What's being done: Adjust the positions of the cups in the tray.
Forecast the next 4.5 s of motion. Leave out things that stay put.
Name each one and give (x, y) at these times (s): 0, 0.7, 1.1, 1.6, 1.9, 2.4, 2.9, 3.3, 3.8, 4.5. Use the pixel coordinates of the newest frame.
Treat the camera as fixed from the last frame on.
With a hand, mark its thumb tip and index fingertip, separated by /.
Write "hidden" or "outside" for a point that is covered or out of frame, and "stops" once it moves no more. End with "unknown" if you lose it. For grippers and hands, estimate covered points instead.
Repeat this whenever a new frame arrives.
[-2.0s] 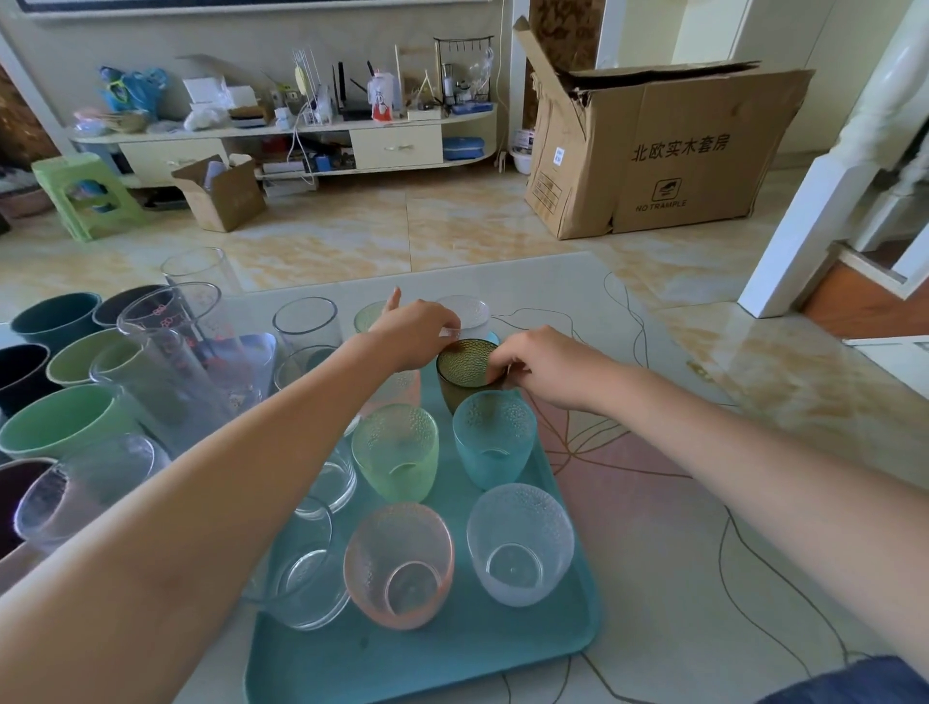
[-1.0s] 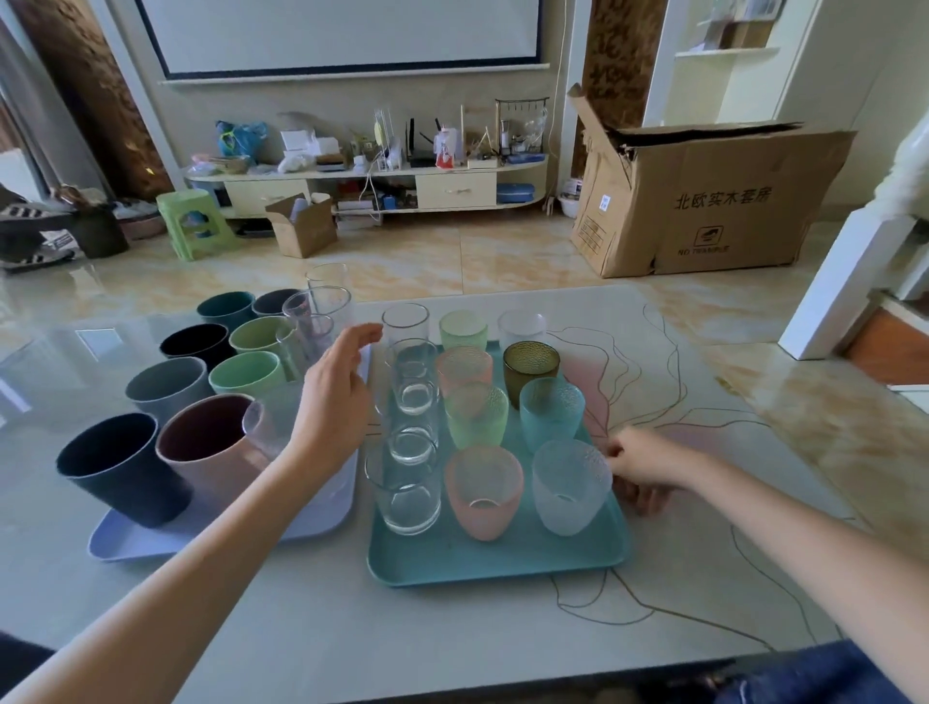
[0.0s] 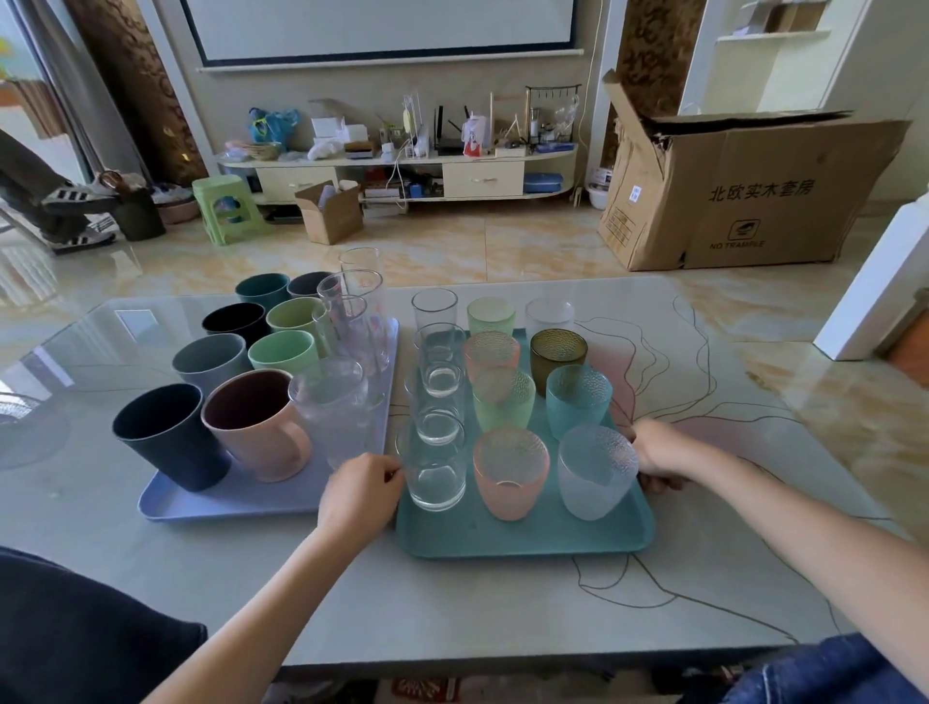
teal tray: (515, 447) (589, 432) stops
amber textured glass cup: (557, 357) (557, 357) (557, 357) (557, 357) (557, 357) (652, 355) (654, 360) (652, 358) stops
clear textured glass cup: (550, 315) (550, 315) (550, 315) (550, 315) (647, 311) stops
clear smooth glass: (436, 312) (436, 312) (436, 312) (436, 312) (436, 312) (555, 292) stops
left hand: (395, 471)/(387, 497) (469, 432)/(471, 448) (462, 363)/(475, 370) (501, 295)/(520, 306) (518, 301)/(534, 306) (529, 306)/(541, 307) (530, 305)/(548, 319) (528, 309)/(544, 320) (521, 308)/(549, 321) (477, 356)/(500, 361)
right hand: (631, 459)/(638, 469) (706, 479)/(709, 493) (725, 374)/(714, 399) (721, 305)/(702, 309) (695, 306)/(669, 306) (682, 312)/(648, 304) (703, 320)/(666, 315) (704, 323)/(668, 317) (707, 323)/(668, 317) (738, 374)/(697, 362)

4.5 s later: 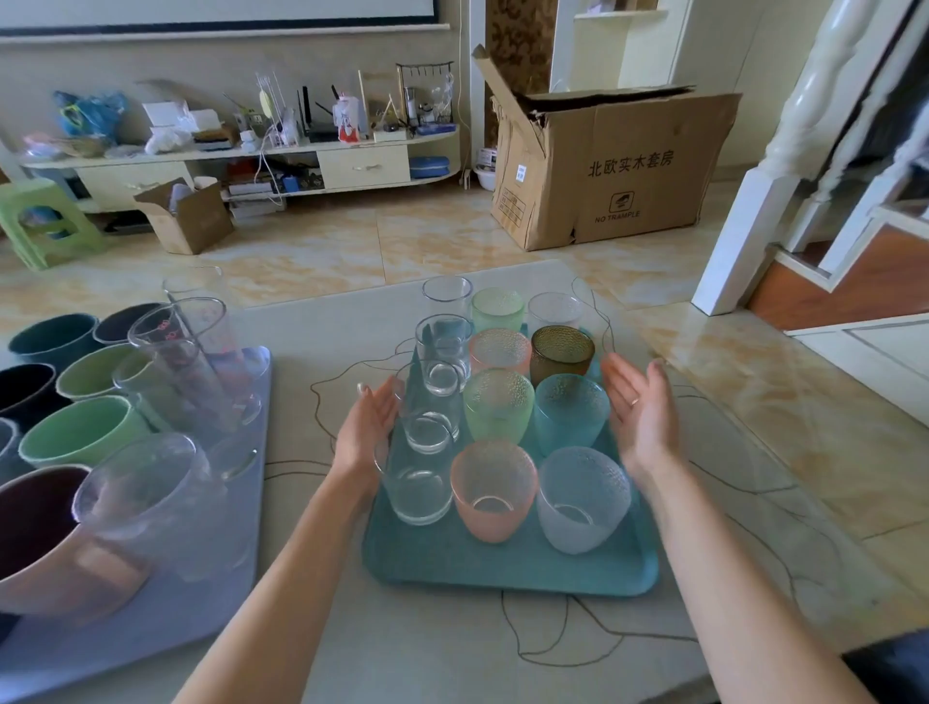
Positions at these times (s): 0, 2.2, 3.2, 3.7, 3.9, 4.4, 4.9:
teal tray: (508, 453) (508, 453) (508, 453) (508, 453) (505, 454) (487, 451) (477, 453)
clear smooth glass: (415, 476) (423, 458) (418, 464) (399, 482) stops
frosted textured glass cup: (582, 498) (585, 466) (582, 461) (571, 460) stops
left hand: (369, 385)/(398, 383) (387, 459)/(401, 439) (380, 466)/(397, 448) (355, 463)/(345, 439) (377, 478)/(378, 442) (374, 498)/(370, 458) (326, 451)/(335, 428)
right hand: (648, 364)/(606, 354) (590, 491)/(639, 475) (584, 488)/(632, 472) (684, 498)/(692, 452) (647, 506)/(633, 462) (619, 475)/(602, 437) (597, 345)/(583, 321)

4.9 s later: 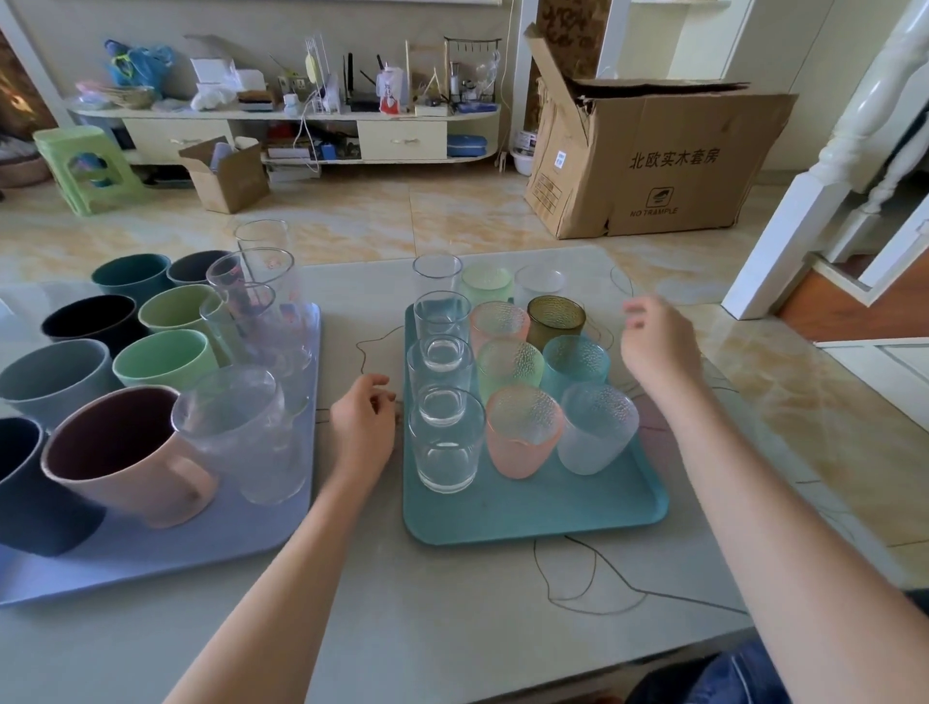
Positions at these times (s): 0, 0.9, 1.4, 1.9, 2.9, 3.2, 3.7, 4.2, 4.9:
left hand: (374, 402)/(383, 383) (365, 360)/(381, 344) (386, 290)/(397, 286) (414, 299)/(440, 297) (417, 306)/(442, 312) (390, 251)/(410, 264) (413, 266)/(436, 280) (404, 270)/(433, 283) (395, 370)/(389, 346)
right hand: (643, 327)/(630, 304) (467, 299)/(471, 268) (597, 241)/(580, 250) (562, 274)/(544, 279) (564, 272)/(551, 277) (556, 267)/(547, 267) (555, 279)/(541, 273) (558, 271)/(540, 276) (608, 325)/(606, 325)

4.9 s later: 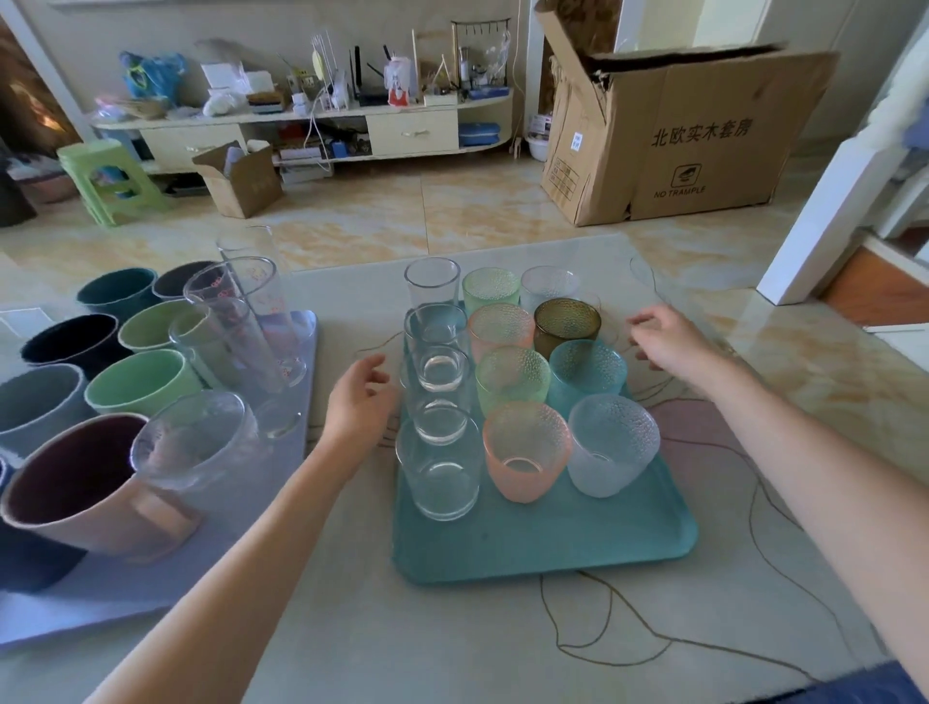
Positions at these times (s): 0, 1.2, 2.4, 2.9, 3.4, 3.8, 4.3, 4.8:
teal tray: (520, 433) (549, 374) (572, 363) stops
lavender tray: (152, 457) (152, 457) (152, 457) (173, 481) (187, 475) (279, 452) stops
dark blue cup: (29, 544) (29, 544) (29, 544) (29, 544) (29, 544) (29, 544) (29, 544) (144, 491)
left hand: (389, 383)/(384, 356) (449, 383)/(445, 391) outside outside outside (112, 516)/(106, 509) (113, 491)/(131, 481) (37, 439)/(72, 405)
right hand: (625, 324)/(623, 324) (669, 381)/(671, 393) (318, 431)/(324, 434) (286, 441)/(304, 443) (297, 447)/(312, 445) (387, 425)/(398, 415) (403, 401)/(401, 409) (383, 389)/(395, 377)

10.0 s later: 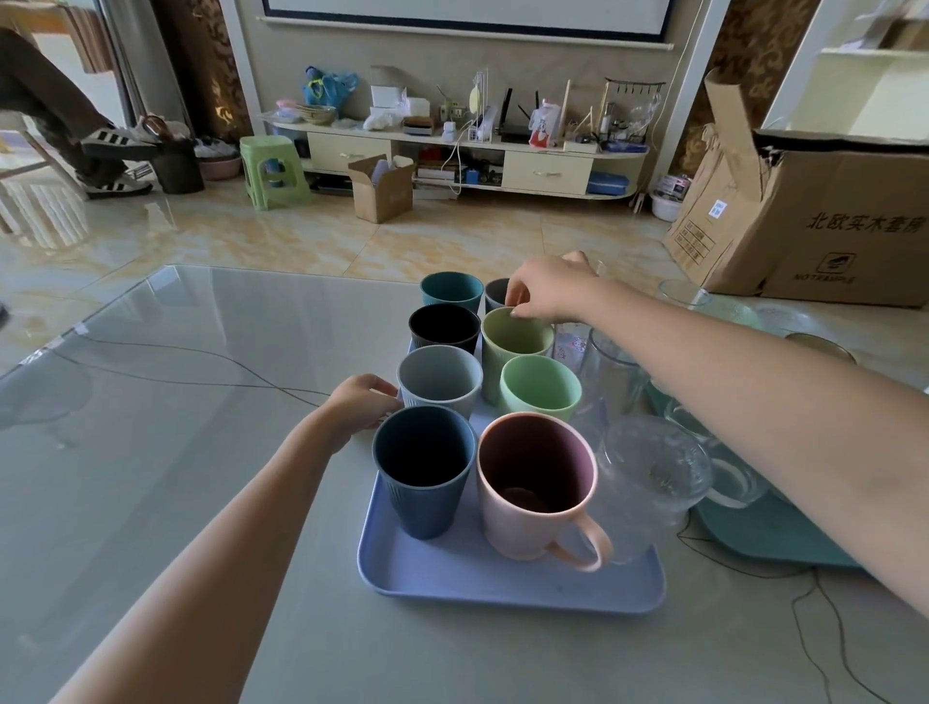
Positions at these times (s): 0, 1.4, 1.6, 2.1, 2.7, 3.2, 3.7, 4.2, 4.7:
lavender tray: (514, 466) (514, 466) (514, 466) (514, 466) (514, 466) (514, 466) (514, 466) (506, 463) (523, 448)
mint green cup: (540, 388) (500, 386) (504, 385) (519, 379) stops
left hand: (401, 406)/(399, 399) (407, 384)/(406, 377) (412, 368)/(402, 384) (387, 445)/(390, 436) (368, 443)/(379, 446) (398, 405)/(381, 458) (362, 496)/(358, 501) (363, 510)/(371, 528) (396, 480)/(395, 493)
right hand: (506, 303)/(505, 300) (477, 389)/(491, 395) (484, 378)/(500, 379) (507, 495)/(519, 491) (510, 499)/(508, 500) (547, 497)/(534, 489) (711, 484)/(715, 492) (649, 560)/(676, 619) (666, 556)/(681, 596)

